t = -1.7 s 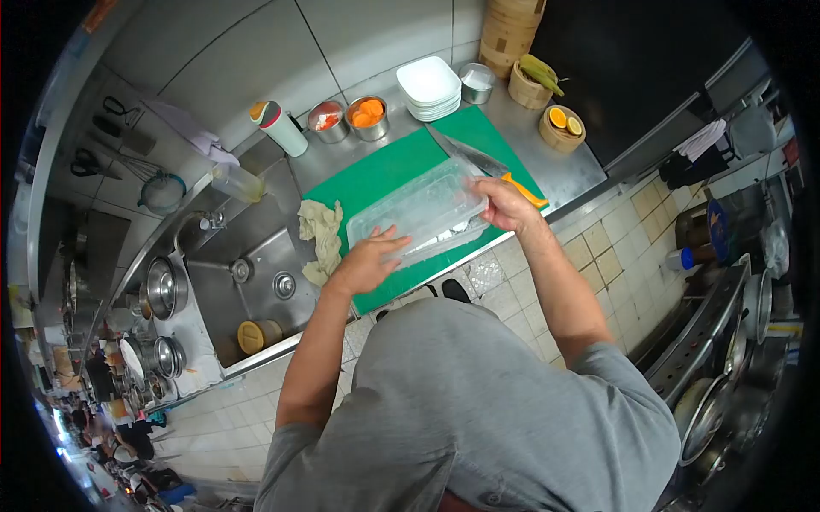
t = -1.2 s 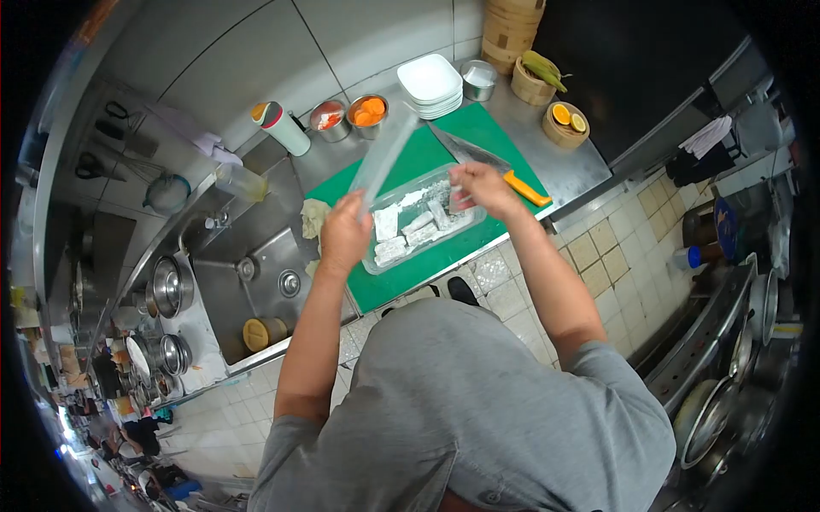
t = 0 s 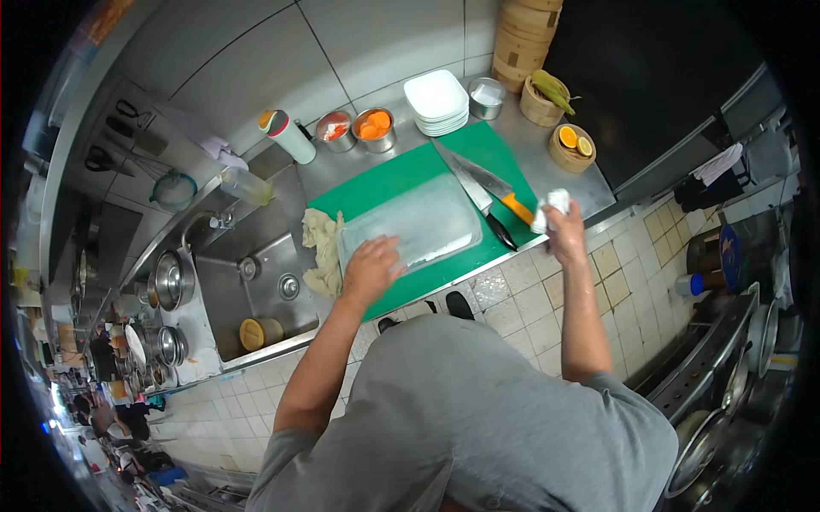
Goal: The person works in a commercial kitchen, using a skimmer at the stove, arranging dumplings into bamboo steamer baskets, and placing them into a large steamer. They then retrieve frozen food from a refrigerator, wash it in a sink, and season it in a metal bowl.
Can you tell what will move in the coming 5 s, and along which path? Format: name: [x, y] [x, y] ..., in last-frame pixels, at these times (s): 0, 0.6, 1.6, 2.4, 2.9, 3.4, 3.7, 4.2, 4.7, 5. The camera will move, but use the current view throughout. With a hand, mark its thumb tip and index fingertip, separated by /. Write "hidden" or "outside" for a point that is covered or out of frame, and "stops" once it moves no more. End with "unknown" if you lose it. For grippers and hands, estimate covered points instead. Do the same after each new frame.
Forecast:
clear plastic container lid: [413, 224] [410, 233] [384, 240] stops
bunch of frozen fish pieces: [551, 210] [492, 207] [211, 403] [190, 334] [199, 285] [207, 253] [198, 267] [202, 268] [209, 267] [201, 269]
left hand: [397, 264]/[389, 257] [414, 274]/[404, 262] [211, 399]/[207, 381] [188, 329]/[193, 319] [193, 272]/[198, 269] [199, 247]/[203, 240] [197, 248]/[201, 246] [198, 253]/[204, 250] [185, 264]/[184, 262] [173, 286]/[163, 284]
right hand: [544, 202]/[553, 193] [486, 205]/[486, 186] [214, 356]/[218, 352] [231, 225]/[227, 231] [197, 250]/[198, 255] [210, 247]/[215, 242] [202, 261]/[201, 249] [204, 261]/[208, 250] [207, 260]/[210, 256] [200, 275]/[205, 263]

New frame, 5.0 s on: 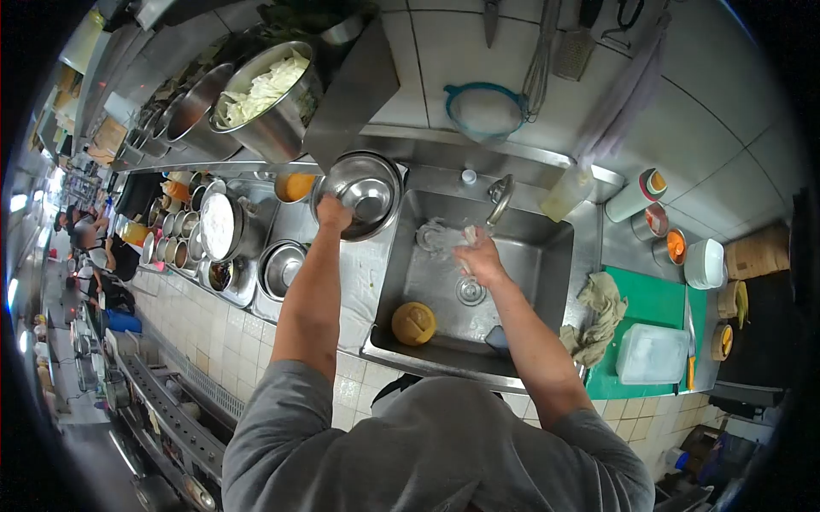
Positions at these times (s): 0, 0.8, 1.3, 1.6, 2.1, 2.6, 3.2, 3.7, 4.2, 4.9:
bunch of frozen fish pieces: [469, 243] [532, 255] [479, 255] [455, 249] [441, 293] [427, 335] [257, 415] [194, 431] [156, 435] [124, 411]
small steel bowl: [365, 200] [489, 263] [473, 264] [455, 257] [438, 280] [423, 333] [258, 411] [197, 428] [161, 435] [128, 413]
left hand: [351, 204]/[332, 188] [470, 258]/[468, 258] [460, 261]/[460, 259] [445, 257]/[443, 259] [459, 300]/[453, 295] [400, 352]/[405, 347] [255, 437]/[256, 431] [202, 447]/[203, 445] [159, 447]/[159, 444] [126, 420]/[126, 419]
right hand: [455, 245]/[463, 232] [519, 251]/[536, 241] [488, 244]/[489, 234] [459, 250]/[462, 221] [432, 289]/[434, 261] [508, 242]/[507, 232] [503, 268]/[505, 261] [262, 350]/[264, 347] [157, 344]/[159, 338] [182, 320]/[188, 317]

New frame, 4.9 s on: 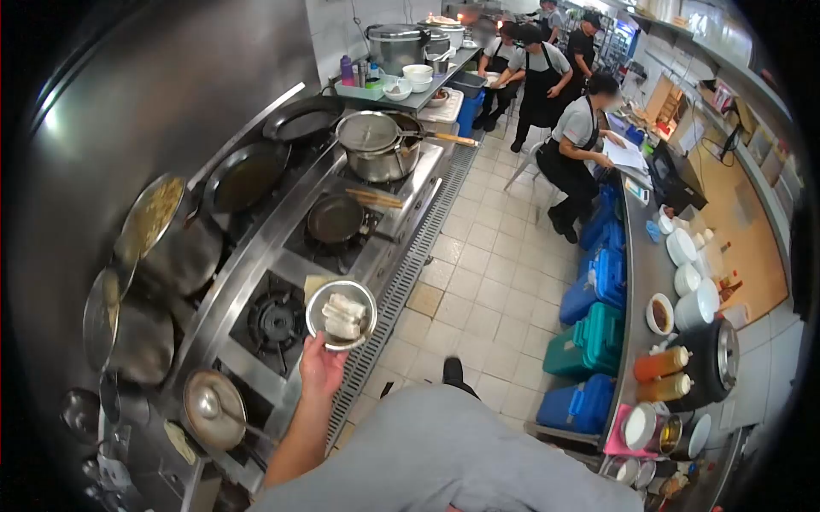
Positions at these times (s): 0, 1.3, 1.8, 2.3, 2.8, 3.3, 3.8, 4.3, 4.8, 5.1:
bunch of frozen fish pieces: [342, 316] [347, 225] [347, 227] [381, 264] [558, 403] outside hidden hidden hidden hidden
small steel bowl: [341, 315] [346, 225] [345, 227] [380, 263] [558, 401] outside hidden hidden hidden hidden
left hand: [319, 331]/[322, 327] [347, 231]/[340, 233] [336, 237]/[336, 236] [358, 275]/[359, 277] [539, 399]/[548, 394] outside unknown
right hand: [523, 436]/[523, 438] [433, 180]/[430, 180] [440, 213]/[439, 219] [540, 394]/[542, 395] [547, 477]/[547, 474] unknown

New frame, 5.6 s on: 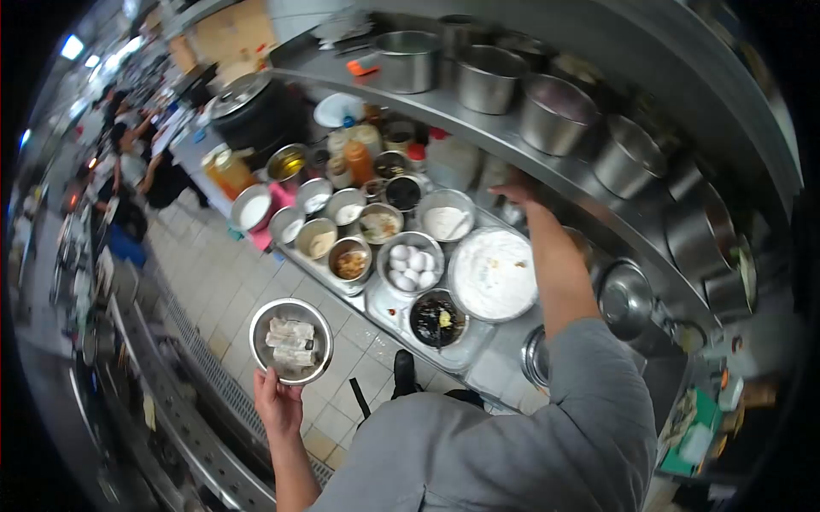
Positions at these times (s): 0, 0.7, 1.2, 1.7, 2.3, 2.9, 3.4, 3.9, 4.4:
bunch of frozen fish pieces: [291, 343] [406, 359] [416, 384] [328, 425] [413, 389] [353, 421] [315, 479] [336, 454] [317, 465]
small steel bowl: [291, 342] [406, 358] [415, 383] [327, 424] [413, 388] [353, 421] [314, 479] [333, 445] [319, 458]
translucent seasoning bottle: [492, 178] [587, 256] [474, 381] [411, 416] [485, 385] [507, 194] [496, 187] [481, 250] [481, 250]
left hand: [269, 363]/[272, 363] [378, 380]/[382, 388] [388, 394]/[388, 406] [311, 435]/[317, 443] [380, 411]/[386, 401] [342, 451]/[340, 432] [312, 501]/[311, 490] [312, 456]/[318, 463] [305, 470]/[311, 476]
right hand: [490, 188]/[508, 162] [572, 265]/[582, 238] [489, 385]/[481, 366] [409, 425]/[392, 412] [491, 414]/[471, 369] [505, 179]/[501, 170] [496, 183]/[494, 163] [348, 446]/[303, 447] [331, 459]/[285, 453]

